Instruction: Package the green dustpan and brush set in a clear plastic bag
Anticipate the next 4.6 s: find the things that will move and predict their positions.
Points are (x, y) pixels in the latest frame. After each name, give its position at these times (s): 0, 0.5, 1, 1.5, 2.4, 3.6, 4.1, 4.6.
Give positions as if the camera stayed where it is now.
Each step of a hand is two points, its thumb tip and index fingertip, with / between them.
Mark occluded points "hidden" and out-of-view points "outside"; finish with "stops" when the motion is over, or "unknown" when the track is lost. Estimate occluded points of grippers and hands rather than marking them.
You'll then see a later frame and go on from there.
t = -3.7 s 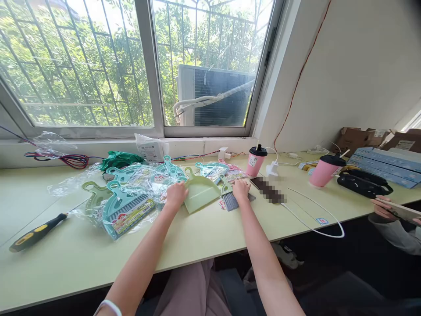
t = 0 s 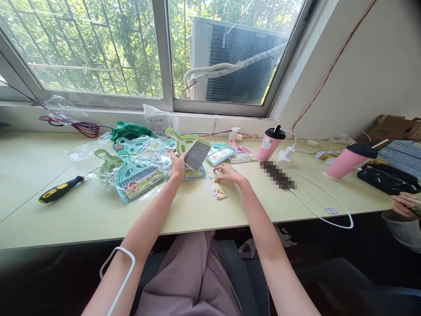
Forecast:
green dustpan: (191, 149) (190, 147) (203, 154) (205, 154) (215, 156) (223, 155) stops
green hand brush with grey bristles: (193, 151) (192, 149) (204, 154) (205, 153) (215, 155) (222, 154) stops
colorful paper label card: (217, 187) (222, 183) (214, 162) (213, 162) (221, 159) (227, 159) stops
left hand: (186, 151)/(179, 147) (187, 150)/(179, 146) (200, 156)/(195, 151) (209, 163)/(198, 154) (196, 154)/(195, 147) (193, 161)/(193, 153) (185, 161)/(186, 157) (188, 161)/(190, 160)
right hand: (214, 180)/(213, 173) (218, 184)/(217, 175) (212, 159)/(216, 164) (214, 160)/(222, 167) (220, 157)/(223, 157) (228, 158)/(231, 156) stops

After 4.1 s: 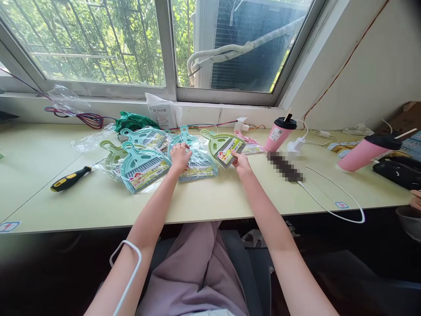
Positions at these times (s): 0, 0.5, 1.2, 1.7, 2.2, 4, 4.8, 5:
green dustpan: (224, 147) (225, 147) (206, 159) (207, 155) (205, 157) (200, 156) (213, 144) (236, 139)
green hand brush with grey bristles: (224, 147) (224, 146) (206, 158) (207, 154) (204, 156) (199, 155) (213, 143) (235, 137)
colorful paper label card: (230, 151) (230, 150) (219, 158) (216, 158) (213, 158) (211, 160) (220, 150) (238, 146)
clear plastic bag: (191, 151) (192, 150) (181, 139) (183, 133) (177, 130) hidden (212, 150) (234, 141)
left hand: (189, 152)/(190, 149) (192, 153)/(194, 151) (173, 141)/(174, 140) (171, 137)/(171, 135) (170, 133)/(172, 131) unknown
right hand: (230, 150)/(232, 148) (230, 150)/(233, 148) (216, 158)/(216, 156) (215, 158)/(214, 156) (212, 158)/(213, 156) (213, 156)/(211, 153) (225, 146)/(226, 144) (239, 145)/(241, 146)

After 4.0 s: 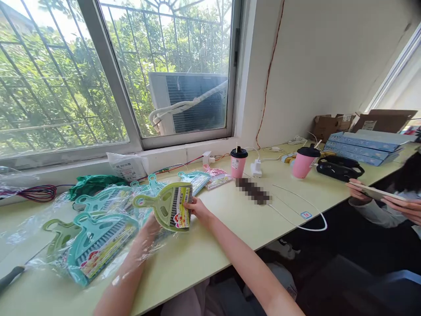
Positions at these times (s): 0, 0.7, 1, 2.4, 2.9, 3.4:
green dustpan: (170, 207) (183, 188) (203, 178) (172, 202) (163, 211) (195, 180)
green hand brush with grey bristles: (169, 206) (183, 187) (203, 176) (171, 201) (163, 211) (194, 179)
colorful paper label card: (182, 207) (191, 192) (207, 183) (182, 204) (175, 213) (199, 186)
clear plastic bag: hidden (181, 196) (201, 181) (173, 208) (165, 216) (195, 184)
right hand: (182, 204)/(182, 199) (192, 189)/(194, 186) (207, 183)/(210, 182) (183, 199)/(183, 195) (177, 207)/(175, 202) (199, 187)/(202, 184)

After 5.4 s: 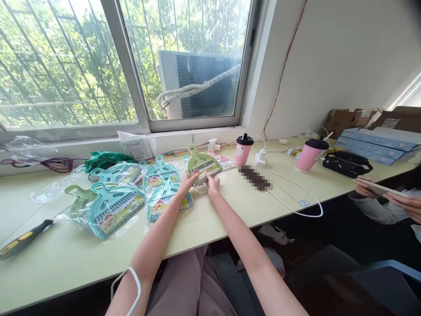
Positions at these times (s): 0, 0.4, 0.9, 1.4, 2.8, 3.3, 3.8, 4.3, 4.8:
green dustpan: (202, 165) (203, 163) (203, 164) (202, 165) (193, 165) (194, 169) (203, 161) (201, 161) (198, 164)
green hand brush with grey bristles: (201, 163) (202, 162) (202, 163) (202, 165) (193, 165) (194, 168) (203, 160) (201, 160) (198, 163)
colorful paper label card: (205, 171) (206, 170) (206, 170) (206, 170) (196, 171) (197, 176) (202, 168) (202, 169) (197, 171)
clear plastic bag: (203, 169) (204, 167) (204, 168) (204, 169) (194, 168) (196, 171) (203, 164) (201, 163) (198, 166)
left hand: (200, 173)/(196, 168) (200, 174)/(196, 170) (200, 174)/(196, 170) (199, 175)/(195, 170) (189, 177)/(188, 171) (190, 179)/(189, 168) (198, 177)/(191, 159) (190, 171)/(191, 169) (187, 171)/(187, 170)
right hand: (205, 172)/(208, 172) (206, 172)/(208, 172) (207, 172)/(209, 172) (205, 173)/(207, 173) (211, 164)/(212, 166) (210, 170)/(211, 165) (219, 169)/(217, 168) unknown

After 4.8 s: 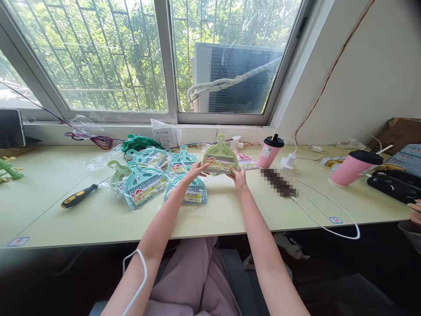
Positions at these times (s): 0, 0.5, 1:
left hand: (210, 163)/(209, 163) (184, 217)/(189, 206) (182, 190)/(182, 195)

